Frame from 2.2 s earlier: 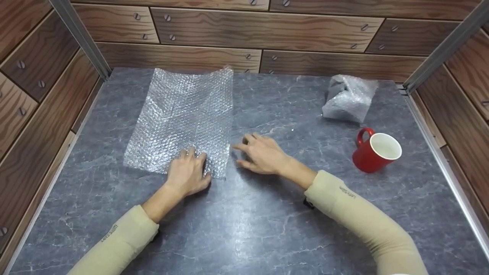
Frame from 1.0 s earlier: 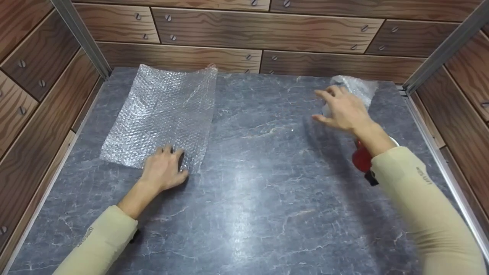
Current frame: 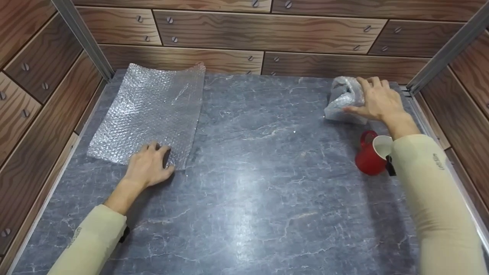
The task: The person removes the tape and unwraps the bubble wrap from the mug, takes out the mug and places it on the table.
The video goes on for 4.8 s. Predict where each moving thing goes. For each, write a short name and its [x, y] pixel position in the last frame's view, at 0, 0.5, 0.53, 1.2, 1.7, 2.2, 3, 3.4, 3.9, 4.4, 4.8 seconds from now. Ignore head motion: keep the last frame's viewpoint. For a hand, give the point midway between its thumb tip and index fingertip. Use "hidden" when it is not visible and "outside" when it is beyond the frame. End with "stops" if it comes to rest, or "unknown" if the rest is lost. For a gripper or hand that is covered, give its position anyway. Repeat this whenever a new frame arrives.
bubble-wrapped mug: [350, 100] [350, 100] [350, 100] [352, 104] [347, 106] [341, 110] [329, 116] [322, 120] [315, 124] [307, 133] [300, 137]
left hand: [181, 158] [175, 157] [175, 157] [174, 157] [175, 157] [175, 157] [175, 157] [175, 157] [176, 158] [182, 154] [204, 154]
right hand: [352, 98] [350, 101] [350, 101] [352, 106] [348, 110] [344, 114] [332, 123] [325, 127] [320, 132] [311, 142] [305, 148]

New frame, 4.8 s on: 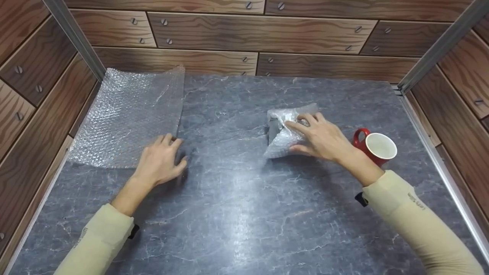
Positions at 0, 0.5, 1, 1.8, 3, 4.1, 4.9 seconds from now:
bubble-wrapped mug: [289, 132] [280, 138] [273, 143] [262, 150] stops
left hand: [194, 152] [223, 149] [246, 150] [264, 149] [265, 153] [267, 160] [274, 169]
right hand: [293, 140] [285, 147] [280, 153] [273, 160] [276, 159] [288, 155] [295, 154]

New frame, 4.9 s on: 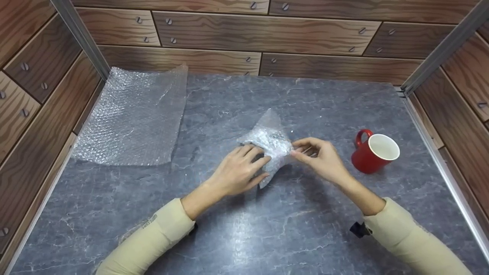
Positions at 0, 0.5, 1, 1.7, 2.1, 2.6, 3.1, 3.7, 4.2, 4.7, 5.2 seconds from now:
left hand: [276, 168] [276, 168] [276, 169] [276, 170] [276, 170] [275, 169] [275, 169] [275, 170] [275, 169] [273, 166] [269, 155]
right hand: [297, 153] [297, 154] [292, 157] [289, 159] [289, 161] [288, 161] [288, 161] [287, 161] [287, 158] stops

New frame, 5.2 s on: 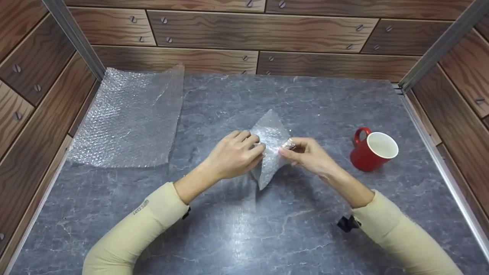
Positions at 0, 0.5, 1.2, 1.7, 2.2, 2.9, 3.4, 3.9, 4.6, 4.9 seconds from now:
left hand: [267, 155] [268, 151] [266, 147] [267, 144] [265, 137] [259, 128] [253, 120] [249, 116] [241, 115] [240, 116]

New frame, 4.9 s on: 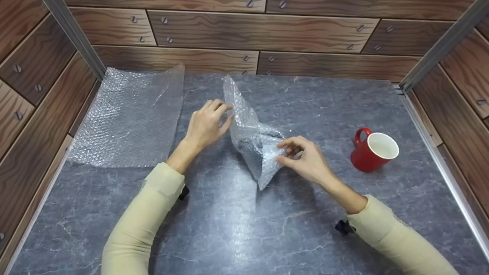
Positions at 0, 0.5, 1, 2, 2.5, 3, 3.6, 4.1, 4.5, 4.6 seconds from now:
left hand: [240, 116] [242, 119] [254, 134] [265, 154] stops
right hand: [283, 157] [283, 157] [283, 157] [283, 156] [284, 155] [288, 150] stops

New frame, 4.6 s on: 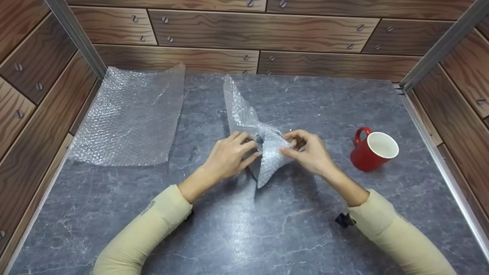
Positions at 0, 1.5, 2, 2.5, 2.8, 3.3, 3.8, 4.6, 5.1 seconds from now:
right hand: [289, 149] [295, 156] [299, 160] [304, 168] [307, 174] [309, 182] [310, 193] [303, 188] [297, 184]

